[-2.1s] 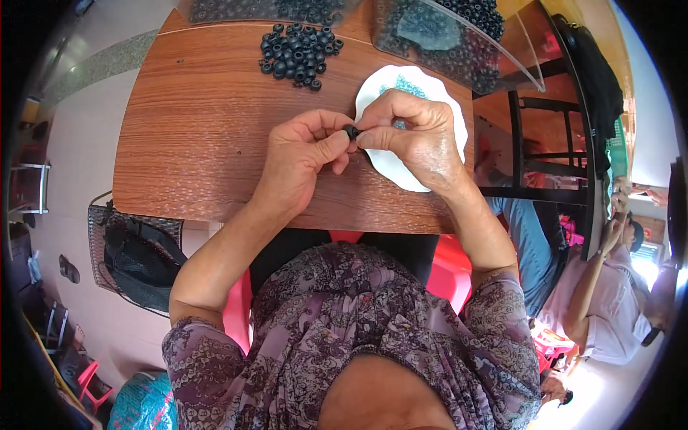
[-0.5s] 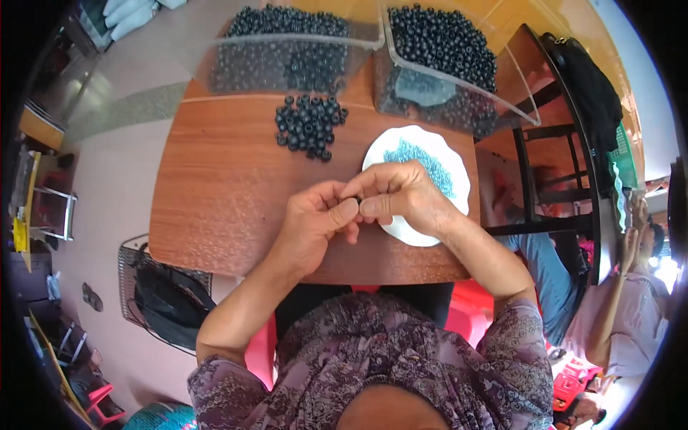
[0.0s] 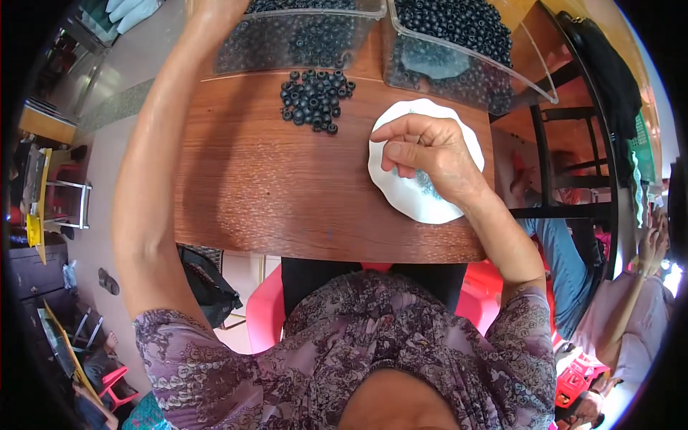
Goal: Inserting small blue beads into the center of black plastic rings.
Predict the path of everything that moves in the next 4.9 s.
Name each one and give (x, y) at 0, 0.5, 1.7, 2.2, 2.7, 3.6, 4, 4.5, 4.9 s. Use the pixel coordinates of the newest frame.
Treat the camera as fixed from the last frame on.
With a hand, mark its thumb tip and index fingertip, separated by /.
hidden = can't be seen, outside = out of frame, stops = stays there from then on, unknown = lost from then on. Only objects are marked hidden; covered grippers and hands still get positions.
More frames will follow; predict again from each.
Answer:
black plastic ring bead: (332, 129) hidden (344, 148) (349, 151) (350, 154) (354, 157) (354, 158) (355, 158) (359, 162)
left hand: outside (297, 130)/(295, 111) (340, 144)/(353, 143) (344, 149)/(353, 146) (343, 154)/(353, 149) (345, 157)/(356, 154) (345, 157)/(356, 153) (347, 157)/(357, 154) (354, 163)/(363, 156)
right hand: (390, 151)/(377, 143) (337, 139)/(340, 125) (347, 158)/(344, 139) (381, 156)/(379, 133) (416, 182)/(410, 178) (405, 186)/(404, 179) (403, 187)/(399, 179) (411, 186)/(409, 180) (415, 178)/(412, 172)

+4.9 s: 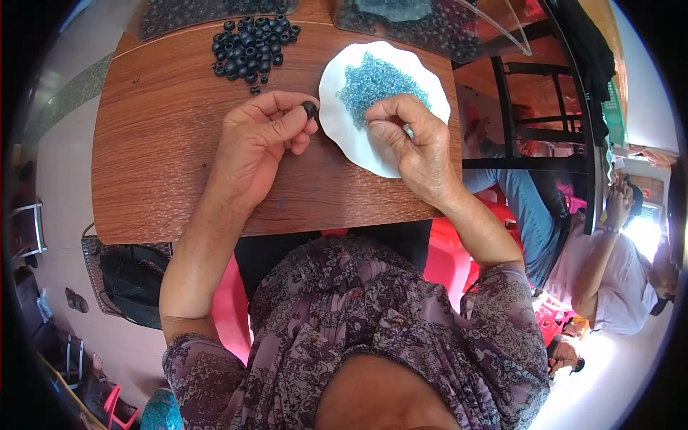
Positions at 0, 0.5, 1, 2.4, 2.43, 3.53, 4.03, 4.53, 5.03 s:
black plastic ring bead: (308, 109) (314, 111) (318, 113) (250, 123) (254, 123) (286, 126) (287, 138) (283, 136) hidden
small black insert ring: (255, 90) (255, 90) (255, 90) (270, 104) (272, 106) (286, 126) hidden hidden hidden
left hand: (302, 109)/(313, 102) (305, 113)/(316, 101) (313, 117)/(322, 106) (240, 125)/(253, 118) (243, 125)/(255, 117) (274, 125)/(288, 117) (282, 137)/(292, 131) (282, 138)/(292, 127) outside
right hand: (375, 124)/(372, 117) (330, 117)/(332, 105) (322, 116)/(336, 108) (281, 108)/(277, 94) (284, 110)/(278, 95) (298, 127)/(290, 115) (301, 140)/(280, 135) (291, 137)/(279, 132) (380, 80)/(367, 67)

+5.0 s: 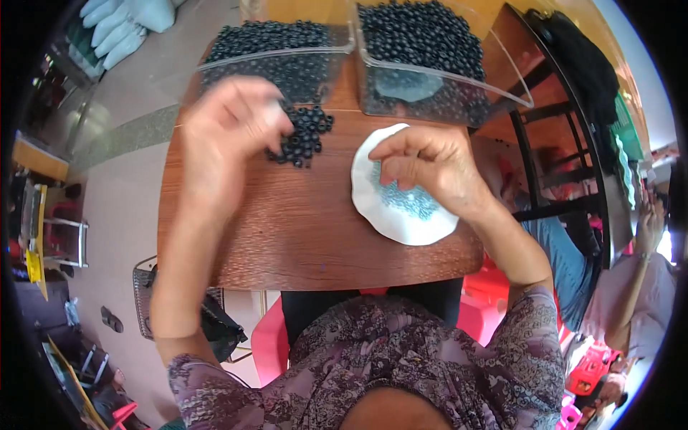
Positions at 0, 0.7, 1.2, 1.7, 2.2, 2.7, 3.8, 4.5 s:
small blue bead: hidden hidden hidden hidden hidden hidden (364, 191) (345, 190)
left hand: (283, 110)/(278, 94) (324, 200)/(322, 181) (320, 208)/(320, 200) (288, 163)/(288, 155) (270, 161)/(269, 145) (278, 160)/(271, 149) (326, 183)/(340, 178) (330, 191)/(341, 183)
right hand: (389, 169)/(378, 159) (398, 183)/(393, 178) (401, 209)/(395, 205) (402, 206)/(392, 202) (404, 210)/(397, 205) (399, 211)/(395, 207) (373, 196)/(370, 185) (354, 196)/(350, 184)

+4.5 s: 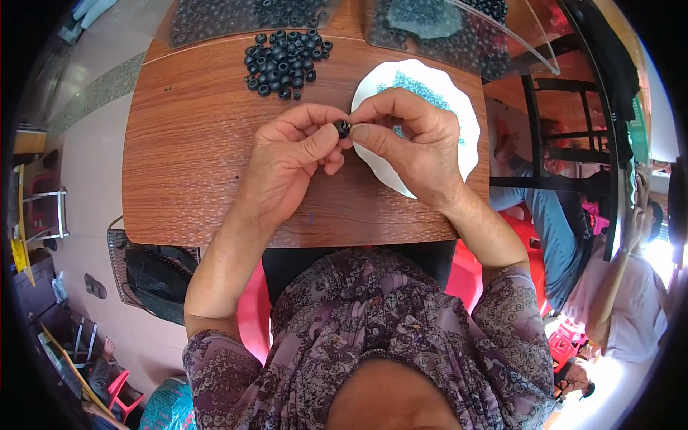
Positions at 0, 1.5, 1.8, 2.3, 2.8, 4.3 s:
left hand: (330, 126)/(344, 117) (331, 129)/(335, 121) (336, 131)/(341, 122) (330, 130)/(342, 133) (331, 132)/(345, 135) (330, 127)/(343, 128)
right hand: (360, 135)/(356, 119) (352, 141)/(348, 125) (354, 135)/(352, 121) (366, 129)/(369, 129) (426, 10)/(417, 15) (428, 77)/(425, 63)

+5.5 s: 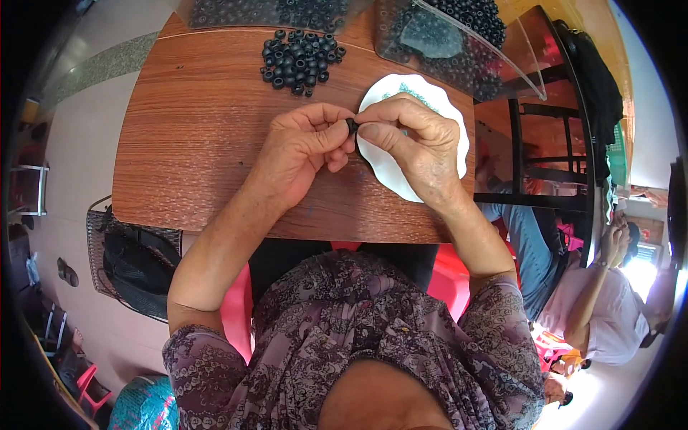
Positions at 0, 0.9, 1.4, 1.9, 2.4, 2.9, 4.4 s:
black plastic ring bead: (350, 126) (355, 131) (356, 138) (355, 142) hidden hidden hidden
left hand: (342, 120)/(353, 117) (351, 128)/(356, 129) (353, 133)/(358, 134) (352, 139)/(357, 136) (347, 61)/(343, 53) outside (346, 105)/(349, 96)
right hand: (362, 134)/(362, 120) (367, 142)/(359, 125) (370, 152)/(351, 131) (355, 146)/(350, 138) (464, 78)/(458, 61) (482, 46)/(476, 35) (397, 104)/(395, 89)

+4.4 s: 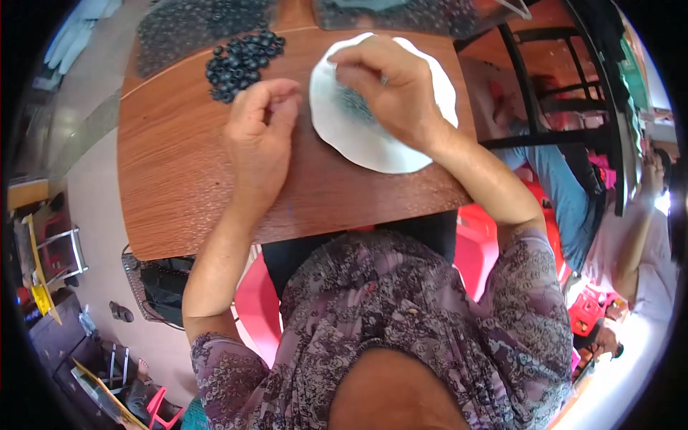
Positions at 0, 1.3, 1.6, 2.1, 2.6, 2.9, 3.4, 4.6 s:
black plastic ring bead: hidden (383, 122) (368, 129) (378, 137) (356, 139) (329, 137) (309, 166) (305, 166)
left hand: (292, 100)/(292, 90) (359, 119)/(369, 117) (357, 121)/(372, 125) (370, 136)/(383, 123) (353, 138)/(362, 133) (326, 136)/(333, 132) (306, 169)/(311, 159) (297, 167)/(310, 157)
right hand: (344, 79)/(334, 65) (390, 136)/(391, 112) (379, 138)/(374, 114) (411, 140)/(404, 111) (460, 123)/(453, 110) (446, 130)/(445, 125) (377, 130)/(371, 133) (375, 131)/(369, 133)

